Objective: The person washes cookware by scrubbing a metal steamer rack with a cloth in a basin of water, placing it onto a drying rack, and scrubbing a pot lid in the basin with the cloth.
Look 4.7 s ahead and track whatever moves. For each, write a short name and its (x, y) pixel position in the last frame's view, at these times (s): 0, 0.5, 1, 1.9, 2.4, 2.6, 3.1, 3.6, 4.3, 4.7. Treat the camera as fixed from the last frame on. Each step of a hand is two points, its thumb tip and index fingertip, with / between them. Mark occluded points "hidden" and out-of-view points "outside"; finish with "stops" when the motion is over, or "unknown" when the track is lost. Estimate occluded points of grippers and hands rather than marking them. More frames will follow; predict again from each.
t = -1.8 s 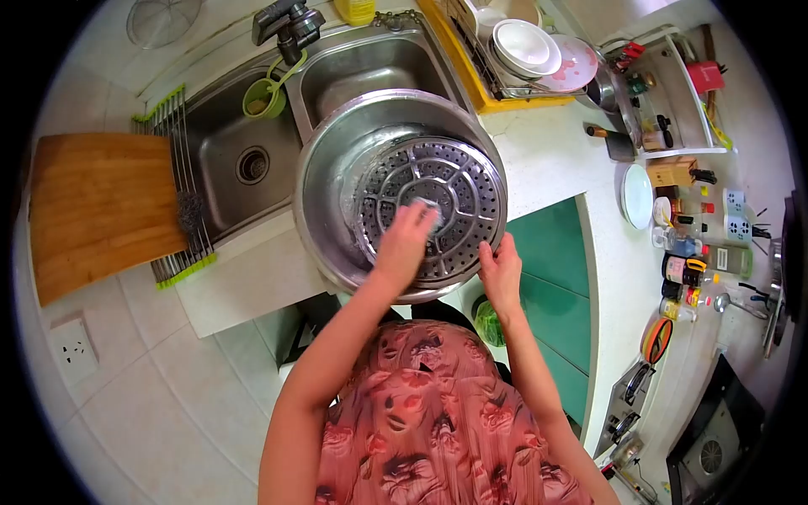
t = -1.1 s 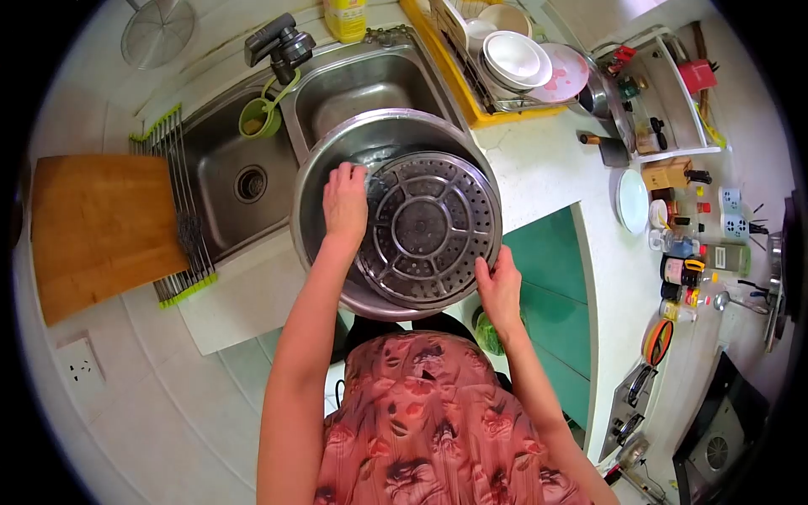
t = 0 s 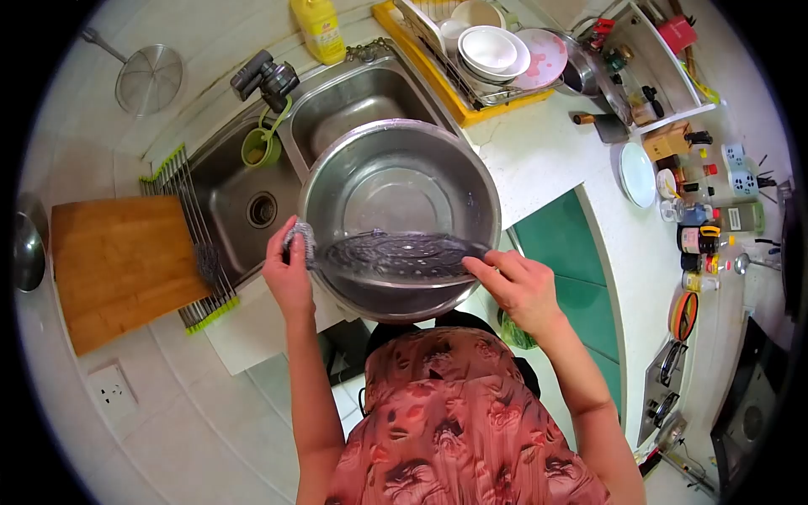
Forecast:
round perforated metal steamer rack: (398, 258) (436, 237) (435, 236) (439, 239) (459, 243) (470, 231) (462, 227) (454, 219) (449, 223) (447, 221)
small gray dishcloth: (300, 242) (362, 221) (427, 222) (333, 212) (411, 206) (448, 190) (366, 203) (465, 199) (426, 215) (359, 198)
left hand: (300, 235)/(296, 219) (365, 230)/(361, 214) (425, 229)/(423, 217) (332, 215)/(329, 204) (414, 213)/(409, 200) (445, 196)/(446, 185) (360, 215)/(363, 198) (460, 203)/(459, 183) (418, 216)/(409, 206) (364, 217)/(364, 213)
right hand: (491, 282)/(471, 259) (513, 254)/(507, 236) (485, 261)/(495, 237) (496, 256)/(495, 244) (513, 268)/(513, 254) (523, 264)/(524, 250) (512, 251)/(513, 236) (501, 242)/(504, 228) stops

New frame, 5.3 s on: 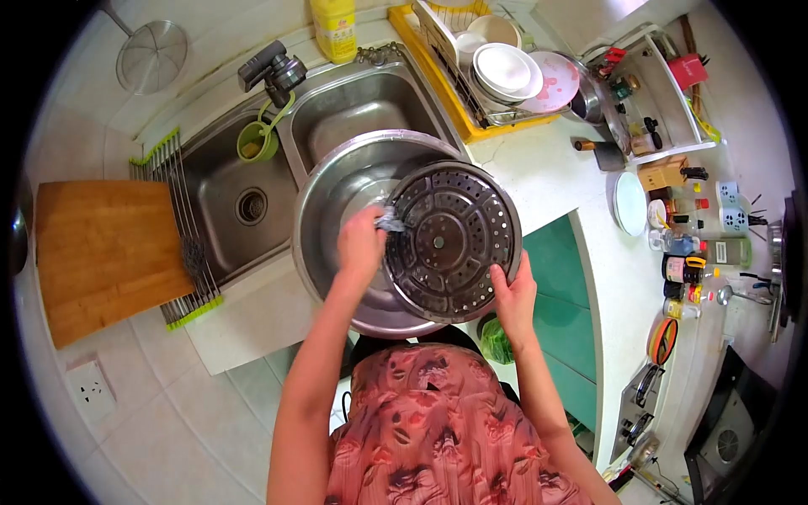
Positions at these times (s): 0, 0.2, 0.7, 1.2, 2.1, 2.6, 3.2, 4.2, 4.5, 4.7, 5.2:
round perforated metal steamer rack: (447, 241) (444, 239) (435, 234) (436, 240) (440, 239) (454, 250) (449, 246) (435, 243) (444, 269) (443, 266) (448, 263)
small gray dishcloth: (389, 221) (486, 218) (390, 178) (384, 199) (488, 239) (370, 219) (440, 187) (396, 186) (423, 236) (376, 222) (366, 222)
left hand: (377, 230)/(380, 213) (472, 235)/(479, 215) (386, 184)/(385, 173) (379, 202)/(372, 191) (477, 233)/(481, 221) (364, 235)/(364, 226) (435, 195)/(431, 178) (394, 198)/(395, 186) (417, 248)/(420, 235) (373, 241)/(374, 220) (357, 229)/(360, 216)
right hand: (496, 266)/(506, 245) (492, 267)/(509, 235) (481, 273)/(497, 240) (491, 269)/(493, 245) (498, 257)/(492, 241) (512, 263)/(510, 246) (502, 265)/(502, 243) (479, 294)/(487, 264) (516, 225)/(494, 217) (510, 237)/(499, 220) (515, 254)/(513, 232)

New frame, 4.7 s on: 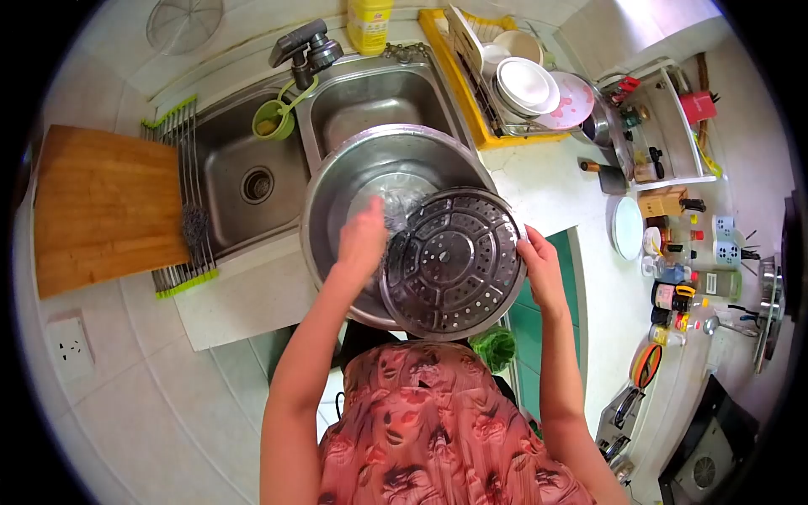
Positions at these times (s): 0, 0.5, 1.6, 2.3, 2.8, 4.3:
round perforated metal steamer rack: (451, 261) (455, 259) (438, 235) (461, 221) (458, 232) (452, 244)
small gray dishcloth: (389, 212) (378, 211) (397, 167) (385, 200) (401, 207) (369, 252)
left hand: (383, 230)/(387, 210) (368, 217)/(373, 205) (392, 178)/(391, 164) (381, 219)/(385, 216) (391, 212)/(400, 205) (371, 254)/(366, 244)
right hand: (518, 240)/(509, 223) (520, 257)/(520, 237) (488, 270)/(505, 243) (507, 261)/(526, 241) (507, 266)/(525, 248) (527, 263)/(522, 248)

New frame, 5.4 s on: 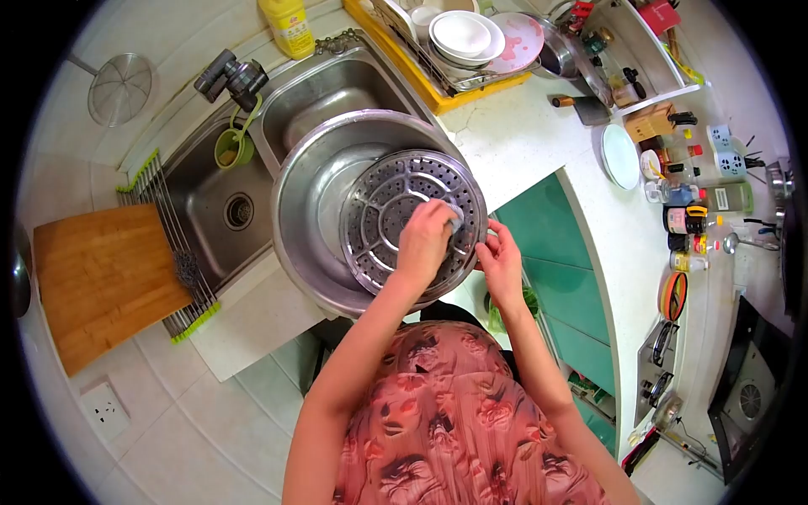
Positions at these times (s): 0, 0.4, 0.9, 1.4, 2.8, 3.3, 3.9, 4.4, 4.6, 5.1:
round perforated metal steamer rack: (412, 225) (414, 221) (417, 225) (417, 220) (404, 219) (395, 225) (392, 209) (389, 211) (380, 220) (384, 225)
small gray dishcloth: (452, 216) (346, 188) (408, 184) (423, 159) (413, 144) (333, 201) (386, 138) (355, 145) (352, 157) (388, 175)
left hand: (450, 227)/(455, 217) (345, 194)/(345, 184) (404, 191)/(406, 179) (413, 168)/(422, 160) (407, 146)/(412, 136) (328, 210)/(330, 199) (388, 162)/(399, 143) (353, 159)/(354, 136) (346, 171)/(350, 146) (369, 185)/(387, 163)
right hand: (478, 245)/(480, 222) (480, 244)/(483, 223) (480, 247)/(487, 225) (474, 253)/(484, 230) (469, 243)/(477, 207) (460, 221)/(463, 210) (457, 232)/(453, 213) (457, 232)/(455, 217) (458, 235)/(456, 220) (438, 202)/(426, 179)

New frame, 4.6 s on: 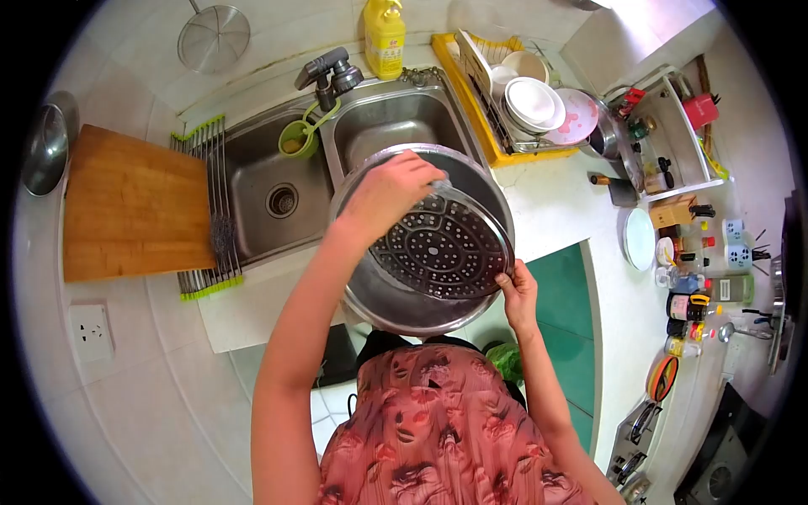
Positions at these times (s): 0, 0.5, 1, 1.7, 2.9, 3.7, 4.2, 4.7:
round perforated metal steamer rack: (438, 244) (450, 247) (440, 241) (455, 238) (452, 232) (449, 234) (447, 237) (460, 234)
small gray dishcloth: (438, 183) (472, 207) (390, 182) (445, 224) (389, 199) (425, 174) (385, 212) (403, 250)
left hand: (429, 193)/(439, 174) (451, 210)/(472, 196) (390, 190)/(390, 174) (447, 227)/(448, 213) (386, 206)/(390, 200) (424, 187)/(425, 172) (387, 217)/(385, 207) (393, 254)/(393, 242)
right hand: (494, 275)/(496, 262) (495, 240)/(491, 219) (503, 248)/(502, 234) (514, 253)/(518, 244) (512, 263)/(515, 247) (512, 259)/(513, 241) (506, 273)/(511, 255) (510, 273)/(516, 260)

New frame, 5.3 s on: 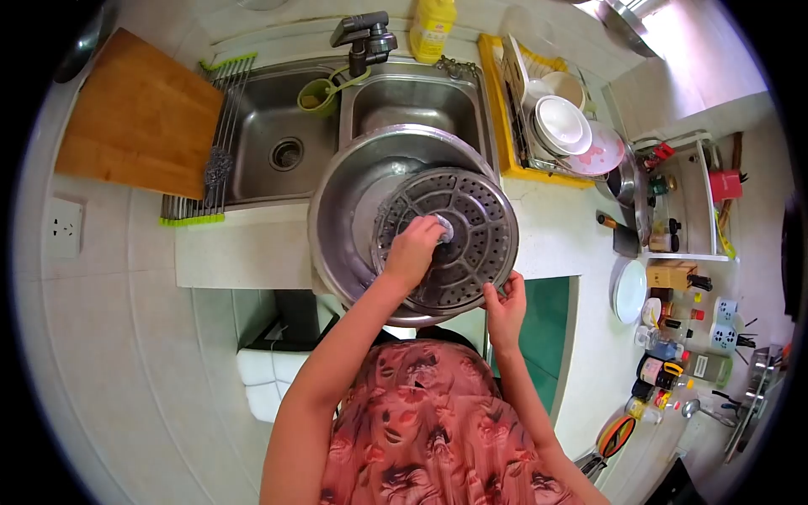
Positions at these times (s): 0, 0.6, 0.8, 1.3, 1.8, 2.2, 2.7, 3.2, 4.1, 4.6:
round perforated metal steamer rack: (444, 240) (439, 250) (434, 249) (408, 237) (408, 227) (412, 229) (401, 225) (400, 223) (421, 217) (407, 219)
small gray dishcloth: (443, 229) (408, 189) (408, 189) hidden hidden hidden (432, 198) (452, 210) (439, 244) (457, 218)
left hand: (435, 239)/(443, 233) (340, 249)/(324, 228) (344, 266)/(348, 250) (361, 262)/(348, 236) (374, 251)/(352, 220) (389, 253)/(366, 213) (370, 250)/(345, 210) (371, 231)/(349, 201) (388, 203)/(364, 166) (344, 196)/(348, 168)
right hand: (488, 285)/(498, 273) (498, 279)/(494, 265) (482, 288)/(472, 279) (487, 307)/(476, 314) (438, 189)/(426, 166) (437, 212)/(425, 191) (433, 213)/(428, 204) (424, 226)/(427, 206) (414, 255)/(413, 228) (436, 217)/(436, 204)

